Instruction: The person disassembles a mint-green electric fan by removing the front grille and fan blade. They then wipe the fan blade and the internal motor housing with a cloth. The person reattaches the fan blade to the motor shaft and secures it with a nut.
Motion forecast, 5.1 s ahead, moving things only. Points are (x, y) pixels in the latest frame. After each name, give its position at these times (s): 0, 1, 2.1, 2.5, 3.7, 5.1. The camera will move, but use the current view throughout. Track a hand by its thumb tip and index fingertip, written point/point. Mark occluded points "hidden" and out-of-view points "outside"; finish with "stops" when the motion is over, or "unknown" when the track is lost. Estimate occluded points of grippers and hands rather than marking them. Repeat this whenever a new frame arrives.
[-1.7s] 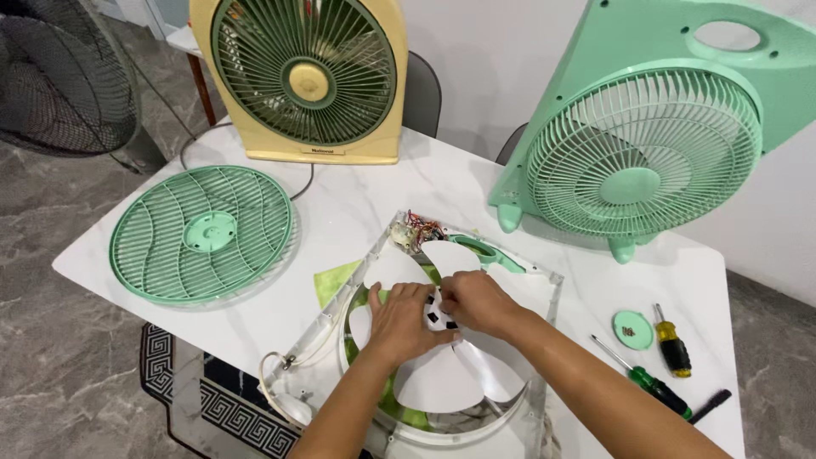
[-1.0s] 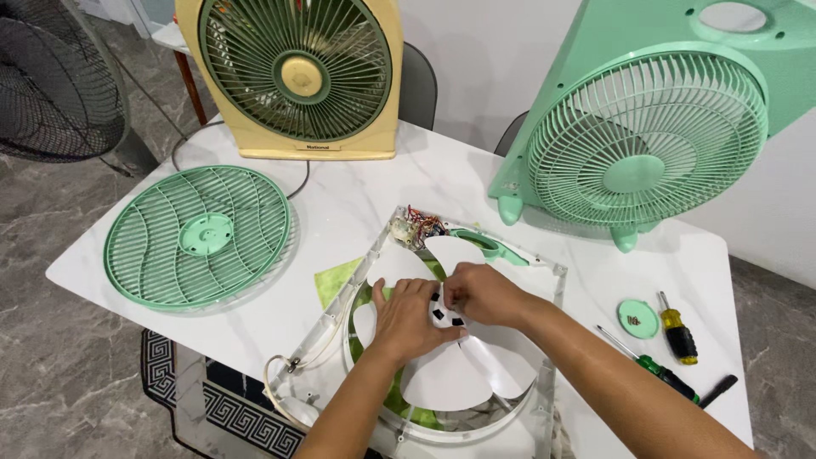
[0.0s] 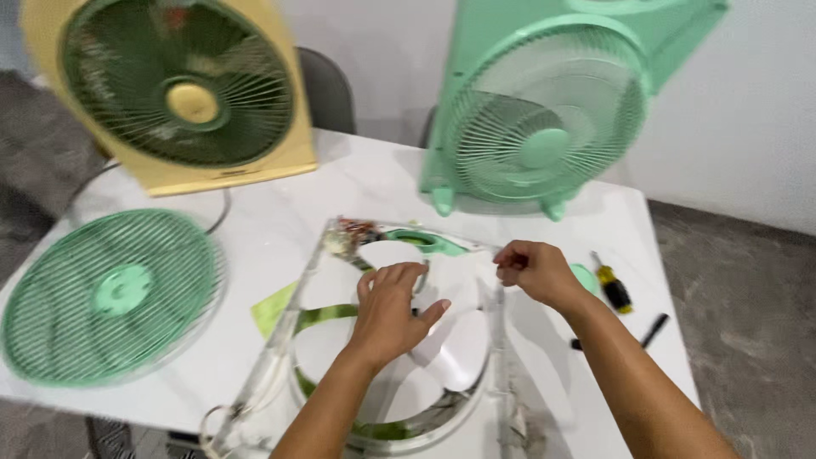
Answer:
white five-blade fan propeller: (414, 329) (414, 329) (402, 321) stops
small metal nut: (497, 264) (551, 281) hidden hidden hidden hidden
left hand: (444, 307)/(423, 271) (536, 311)/(523, 292) (397, 303)/(366, 303) (397, 302)/(364, 320) (383, 319)/(362, 320) (402, 304)/(374, 323)
right hand: (503, 276)/(499, 268) (555, 283)/(555, 280) (408, 304)/(442, 326) (407, 306)/(440, 331) (402, 309)/(442, 324) (409, 312)/(441, 324)

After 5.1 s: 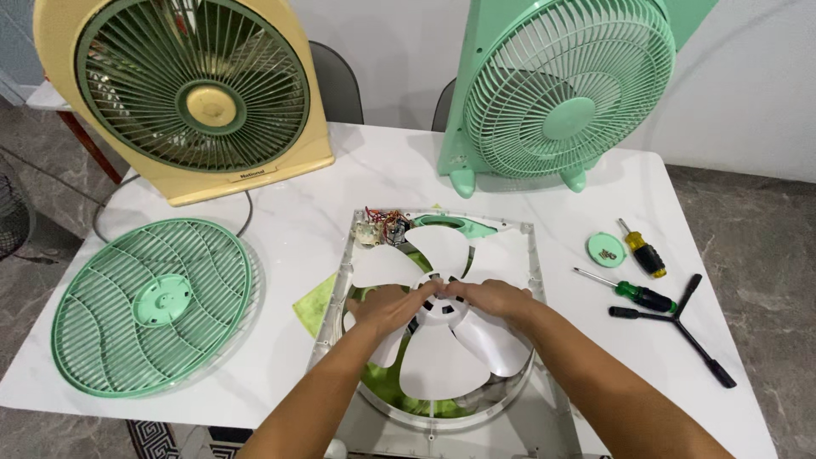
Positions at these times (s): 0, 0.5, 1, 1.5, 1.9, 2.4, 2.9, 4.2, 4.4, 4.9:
white five-blade fan propeller: (440, 301) (438, 280) (501, 229) (669, 212) (661, 207) (632, 213) (657, 198) stops
white wiping cloth: (577, 401) (577, 401) (577, 401) hidden hidden hidden hidden (602, 354) (663, 307) (640, 302)
left hand: (440, 288)/(410, 310) (429, 259)/(396, 260) (478, 230)/(443, 223) (623, 226)/(610, 213) (640, 241)/(629, 232) (632, 243)/(621, 234) (607, 240)/(599, 229) (551, 333)/(549, 326) (593, 340)/(576, 293) (497, 250)/(532, 242)
right hand: (445, 295)/(473, 306) (442, 279)/(468, 296) (509, 258)/(530, 250) (670, 232)/(678, 245) (656, 230)/(668, 231) (628, 237)/(636, 238) (623, 220)/(627, 213) (602, 335)/(596, 322) (619, 282)/(618, 265) (612, 301)/(590, 264)

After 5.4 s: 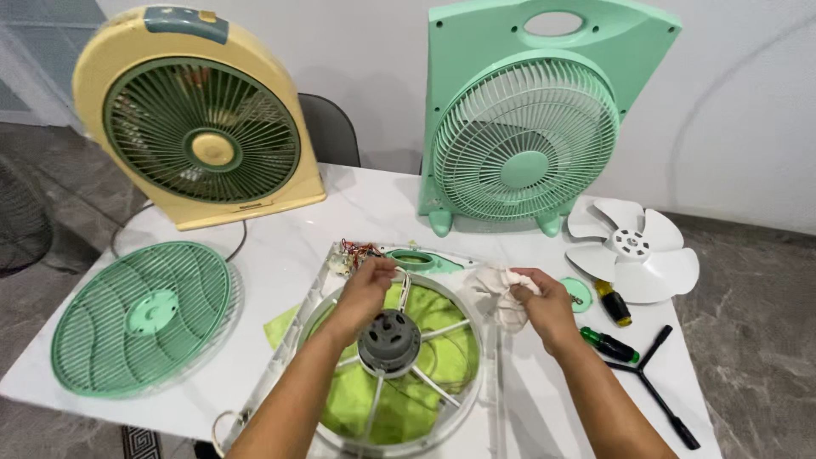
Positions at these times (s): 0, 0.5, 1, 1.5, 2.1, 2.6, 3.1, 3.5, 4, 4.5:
white fan housing with motor: (389, 351) (400, 356) (407, 355) (406, 350) (406, 353) stops
white wiping cloth: (502, 293) (451, 287) (445, 284) (401, 266) (410, 262) (439, 259) (440, 279) (483, 279) (459, 283) (458, 285)
right hand: (513, 288)/(507, 271) (454, 299)/(450, 292) (444, 301)/(439, 288) (400, 281)/(400, 270) (418, 266)/(406, 256) (453, 274)/(442, 260) (451, 294)/(443, 286) (491, 299)/(492, 290) (465, 296)/(459, 289) (472, 301)/(462, 290)

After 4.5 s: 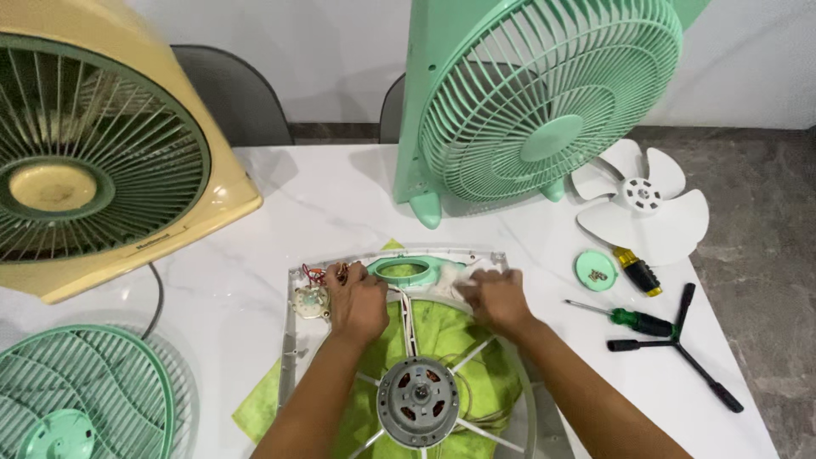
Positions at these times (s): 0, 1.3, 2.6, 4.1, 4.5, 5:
white fan housing with motor: (417, 389) (404, 385) (391, 316) (403, 337) (392, 326) (400, 310)
white wiping cloth: (456, 280) (509, 293) (630, 267) (256, 329) (306, 319) (275, 323)
left hand: (377, 300)/(383, 296) (262, 339)/(270, 342) (141, 301)/(204, 272) (180, 309)/(230, 276) (175, 302)/(224, 268) (187, 293)/(230, 268)
right hand: (478, 299)/(462, 285) (514, 303)/(519, 287) (606, 300)/(628, 276) (274, 363)/(266, 335) (306, 366)/(307, 345) (267, 356)/(295, 307)

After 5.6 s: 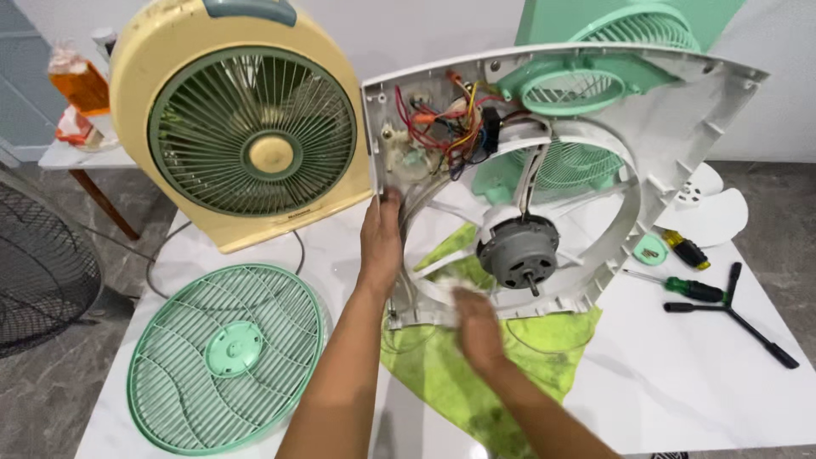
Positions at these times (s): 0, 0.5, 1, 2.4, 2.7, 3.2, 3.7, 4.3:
white fan housing with motor: (523, 210) (524, 215) (527, 217) (522, 219) (518, 220) (514, 216) (506, 217) (505, 215)
white wiping cloth: (462, 288) (465, 289) (447, 287) (552, 202) (538, 218) (542, 213) (558, 220) (633, 158)
left hand: (389, 201)/(399, 196) (391, 195)/(399, 194) (392, 195)/(397, 193) (390, 200)/(402, 203) (388, 202)/(391, 198) (545, 214)/(502, 185) (527, 221)/(498, 201) (525, 223)/(495, 203)
right hand: (475, 320)/(456, 290) (463, 319)/(456, 285) (456, 309)/(445, 284) (555, 260)/(562, 220) (546, 241)/(541, 212) (541, 244)/(545, 219) (570, 236)/(562, 201) (643, 197)/(656, 147)

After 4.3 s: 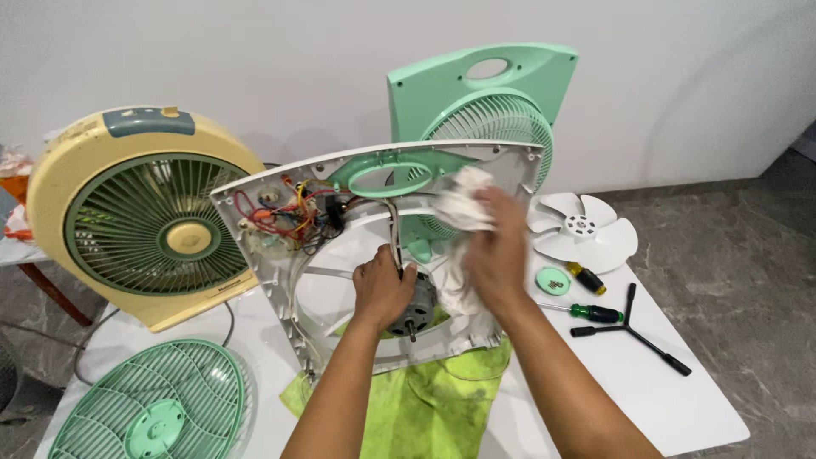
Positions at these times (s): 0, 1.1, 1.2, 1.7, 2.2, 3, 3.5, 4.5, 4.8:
white wiping cloth: (464, 210) (484, 251) (485, 269) (468, 284) (458, 296) (447, 328) (496, 277) (461, 204) (466, 212)
right hand: (480, 240)/(476, 201) (485, 263)/(501, 248) (490, 270)/(502, 255) (481, 317)/(469, 292) (463, 326)/(456, 298) (435, 363)/(431, 329) (495, 299)/(489, 271) (471, 237)/(474, 201) (466, 236)/(475, 204)

